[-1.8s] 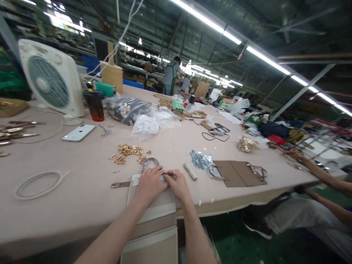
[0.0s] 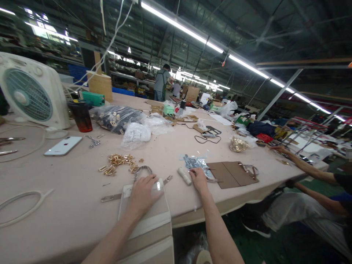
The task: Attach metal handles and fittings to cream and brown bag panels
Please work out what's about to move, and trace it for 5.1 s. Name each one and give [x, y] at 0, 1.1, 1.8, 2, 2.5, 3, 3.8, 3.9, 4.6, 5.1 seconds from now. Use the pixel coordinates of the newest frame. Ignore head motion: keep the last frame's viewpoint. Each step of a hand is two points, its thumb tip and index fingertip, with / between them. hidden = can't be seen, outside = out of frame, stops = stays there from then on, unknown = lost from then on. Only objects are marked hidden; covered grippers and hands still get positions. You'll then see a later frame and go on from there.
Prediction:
cream bag panel with handle: [146, 226] [141, 238] [133, 242] [134, 240] [133, 240] [134, 238] [134, 237] [134, 237] [131, 238] [140, 237]
small silver backing plate: [191, 171] [197, 172] [129, 189] [129, 192] [124, 198] [124, 198] [123, 198] [125, 198] [127, 193] [127, 193]
left hand: [159, 190]/[158, 180] [126, 204]/[126, 195] [123, 200]/[122, 200] [126, 205]/[124, 194] [123, 204]/[124, 194] [122, 205]/[124, 194] [122, 204]/[124, 193] [123, 205]/[124, 193] [125, 203]/[125, 189] [155, 209]/[156, 193]
right hand: [190, 172]/[189, 171] [193, 174]/[196, 169] [126, 192]/[126, 190] [128, 190]/[128, 191] [122, 194]/[122, 194] [122, 194]/[122, 193] [123, 194]/[122, 194] [123, 195]/[122, 194] [143, 190]/[142, 186] [178, 178]/[184, 172]

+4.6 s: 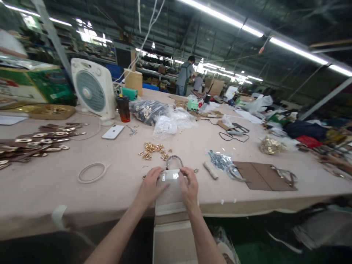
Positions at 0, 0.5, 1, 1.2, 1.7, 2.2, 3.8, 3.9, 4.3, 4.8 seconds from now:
cream cylindrical pressing tool: [211, 171] [210, 170] [206, 170] [200, 174] [196, 174] [193, 171] [189, 168] [189, 168] [190, 169] [199, 176]
left hand: [166, 182]/[166, 170] [191, 192]/[191, 179] [191, 188]/[190, 177] [190, 188]/[190, 176] [191, 187]/[190, 176] [190, 186]/[189, 175] [191, 188]/[186, 171] [191, 188]/[186, 170] [191, 188]/[186, 170] [182, 182]/[182, 168]
right hand: [183, 174]/[181, 170] [209, 169]/[214, 165] [214, 162]/[207, 162] [206, 165]/[205, 168] [207, 168]/[202, 175] [199, 161]/[194, 169] [196, 154]/[194, 163] unknown

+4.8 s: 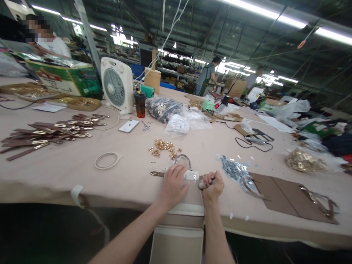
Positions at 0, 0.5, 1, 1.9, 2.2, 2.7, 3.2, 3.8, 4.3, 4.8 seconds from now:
cream cylindrical pressing tool: [206, 182] [205, 182] [189, 175] [185, 172] [184, 170] [188, 169] [185, 167] [185, 170] [186, 171] [185, 173]
left hand: [187, 184]/[188, 170] [183, 178]/[186, 175] [181, 178]/[183, 175] [180, 177]/[182, 175] [179, 178]/[181, 175] [180, 178]/[183, 169] [180, 177]/[184, 171] stops
right hand: [217, 172]/[213, 179] [216, 172]/[212, 180] [202, 166]/[198, 175] [194, 163]/[191, 173] [190, 158]/[189, 168] [196, 152]/[195, 161] [188, 150]/[189, 160] [190, 155]/[190, 165] [195, 158]/[193, 167] [193, 161]/[191, 171]

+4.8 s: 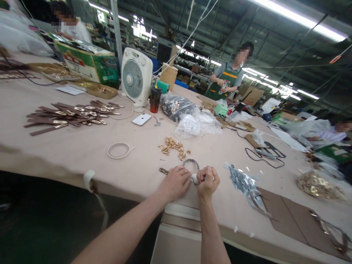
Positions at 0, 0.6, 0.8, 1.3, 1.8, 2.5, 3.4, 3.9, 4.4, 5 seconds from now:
cream cylindrical pressing tool: [199, 178] [197, 176] [199, 175] [197, 175] [197, 175] [197, 175] [199, 175] [193, 172] [195, 175] [192, 174]
left hand: [191, 181]/[194, 177] [190, 181]/[193, 176] [191, 181]/[193, 175] [191, 181]/[194, 177] [191, 183]/[193, 178] [191, 185]/[194, 177] [192, 186]/[193, 173] [193, 184]/[192, 176] [194, 190]/[192, 178] [192, 188]/[192, 176]
right hand: [208, 167]/[205, 177] [206, 164]/[203, 175] [210, 162]/[206, 171] [205, 163]/[202, 173] [206, 162]/[202, 173] [207, 164]/[204, 174] [206, 159]/[204, 169] [196, 153]/[195, 163] [201, 161]/[199, 171] [197, 163]/[196, 175]

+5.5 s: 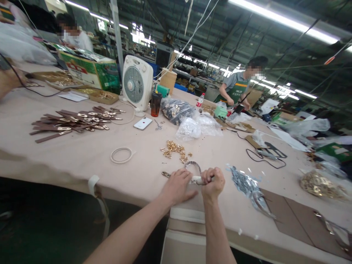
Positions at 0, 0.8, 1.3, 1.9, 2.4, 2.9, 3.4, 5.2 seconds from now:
cream cylindrical pressing tool: [202, 180] [191, 181] [181, 181] [186, 172] [180, 173] [183, 170] [176, 177] hidden
left hand: [196, 192]/[195, 177] [183, 192]/[183, 174] [179, 189]/[183, 176] [182, 193]/[181, 174] [182, 192]/[180, 178] [182, 192]/[180, 178] [182, 193]/[181, 177] [167, 232]/[171, 212]
right hand: [216, 168]/[212, 178] [205, 170]/[199, 179] [190, 173]/[185, 182] [196, 156]/[192, 165] [185, 154]/[183, 163] [190, 158]/[184, 169] [188, 159]/[185, 171] unknown

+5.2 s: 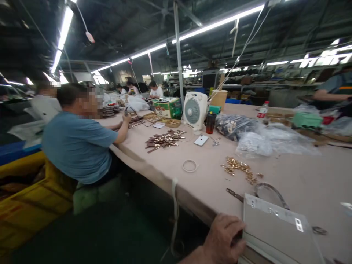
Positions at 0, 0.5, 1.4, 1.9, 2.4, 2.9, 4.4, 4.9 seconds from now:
strip of cream tape: hidden [168, 182] [242, 209] [258, 214] [258, 219] [257, 217] [296, 216] [296, 214]
left hand: [246, 248]/[247, 228] [165, 180]/[168, 182] [242, 210]/[241, 214] [256, 221]/[258, 224] [257, 222]/[260, 226] [256, 219]/[257, 224] stops

